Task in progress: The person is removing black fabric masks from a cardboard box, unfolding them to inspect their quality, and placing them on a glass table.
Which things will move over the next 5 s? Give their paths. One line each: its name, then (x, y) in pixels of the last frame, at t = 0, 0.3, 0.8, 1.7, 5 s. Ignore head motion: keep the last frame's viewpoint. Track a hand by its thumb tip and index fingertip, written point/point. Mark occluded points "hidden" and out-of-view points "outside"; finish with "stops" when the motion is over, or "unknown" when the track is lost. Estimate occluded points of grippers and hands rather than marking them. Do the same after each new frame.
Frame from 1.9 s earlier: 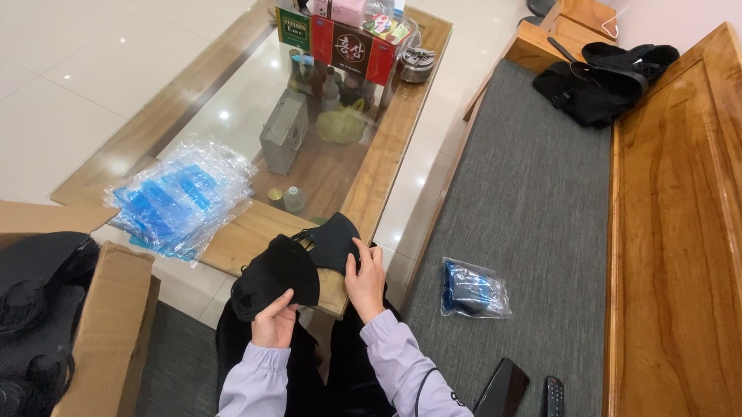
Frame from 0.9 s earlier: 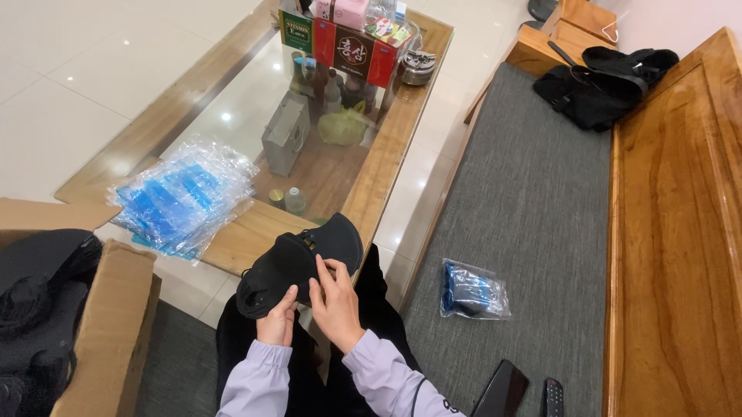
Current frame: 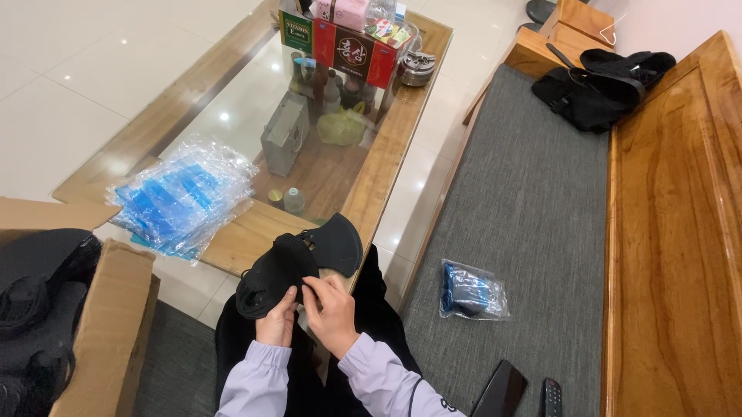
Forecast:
black fabric mask: (284, 270) (289, 267) (328, 235) (335, 242) hidden
right hand: (306, 288)/(304, 280) (316, 282)/(314, 278) (348, 251)/(353, 248) (356, 255)/(360, 240) (378, 292)/(344, 285)

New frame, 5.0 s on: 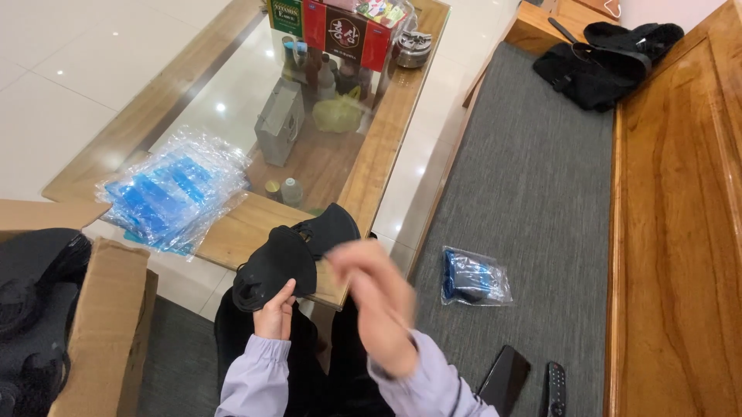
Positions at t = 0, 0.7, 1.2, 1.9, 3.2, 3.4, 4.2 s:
black fabric mask: hidden hidden (290, 261) (333, 235) (327, 228) stops
left hand: (294, 283)/(274, 267) (296, 281)/(279, 265) (302, 272)/(283, 258) (301, 272)/(281, 264) (304, 284)/(291, 265) stops
right hand: (370, 284)/(336, 277) (308, 278)/(309, 252) (311, 271)/(311, 265) (352, 245)/(353, 240) (330, 254)/(329, 229) (330, 256)/(330, 230) (309, 278)/(309, 273)

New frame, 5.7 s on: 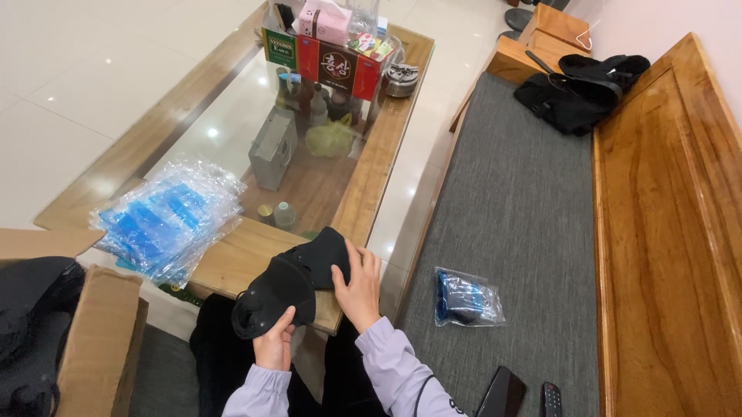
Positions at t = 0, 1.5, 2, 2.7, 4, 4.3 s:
black fabric mask: hidden hidden hidden (281, 290) (321, 262) (324, 261)
right hand: (336, 266)/(346, 241) (301, 305)/(305, 280) (303, 303)/(307, 278) (302, 303)/(301, 299) (336, 278)/(348, 253) (335, 277)/(341, 260)

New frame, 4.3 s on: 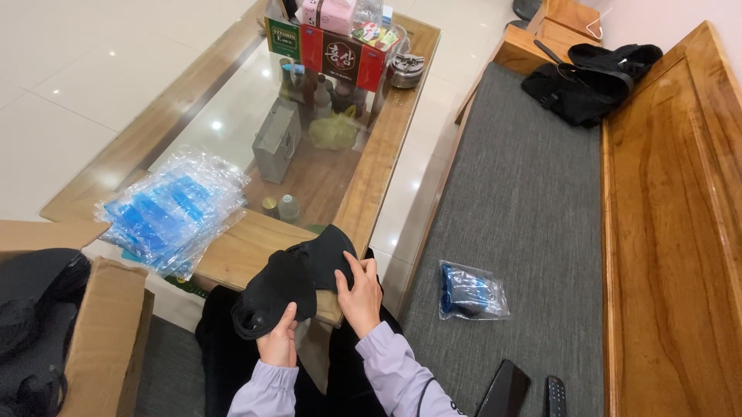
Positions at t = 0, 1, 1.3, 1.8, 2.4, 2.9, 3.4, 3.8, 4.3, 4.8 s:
stack of black fabric masks: (274, 295) (272, 294) (271, 297) (260, 304) (258, 301) (258, 301) (272, 298) (269, 299) (268, 300) (265, 307)
black fabric mask: hidden hidden (282, 287) (273, 289) (324, 257) (326, 255) stops
left hand: (293, 305)/(278, 293) (295, 305)/(281, 291) (296, 307)/(279, 291) (288, 308)/(267, 292) (279, 308)/(260, 299) (277, 308)/(260, 300) (293, 308)/(279, 296) (293, 308)/(274, 292) (293, 308)/(278, 294) (291, 310)/(271, 295)
right hand: (339, 271)/(345, 254) (303, 301)/(303, 281) (303, 300)/(302, 294) (321, 286)/(313, 284) (344, 266)/(350, 254) (345, 267)/(353, 247) (329, 276)/(334, 259) (311, 290)/(312, 268) (300, 300)/(303, 292) (313, 286)/(313, 280)

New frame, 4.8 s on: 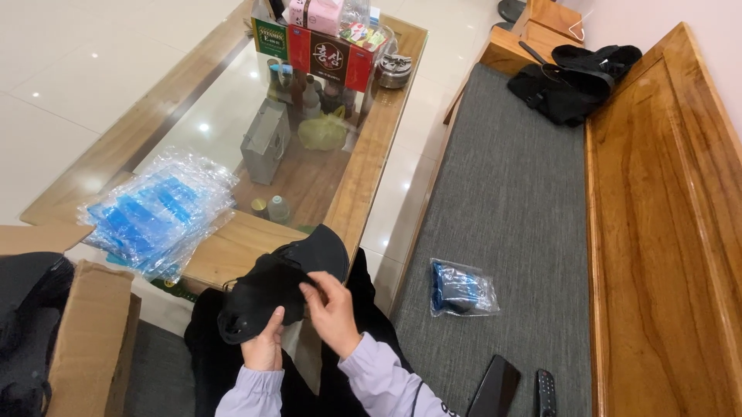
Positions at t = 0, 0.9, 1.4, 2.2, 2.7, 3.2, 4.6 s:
black fabric mask: (272, 292) (311, 253) (312, 253) (319, 248) (319, 248) (319, 248) hidden
black fabric mask: hidden hidden hidden hidden (269, 289) (294, 267) (312, 254)
left hand: (282, 310)/(261, 295) (275, 308)/(256, 297) (282, 309)/(265, 295) (283, 308)/(265, 295) (285, 308)/(266, 293) (266, 309)/(247, 300) (273, 308)/(255, 297)
right hand: (304, 284)/(304, 279) (332, 264)/(340, 244) (330, 264)/(334, 249) (289, 301)/(296, 269) (294, 294)/(295, 289) (317, 269)/(318, 270) (330, 264)/(334, 248)

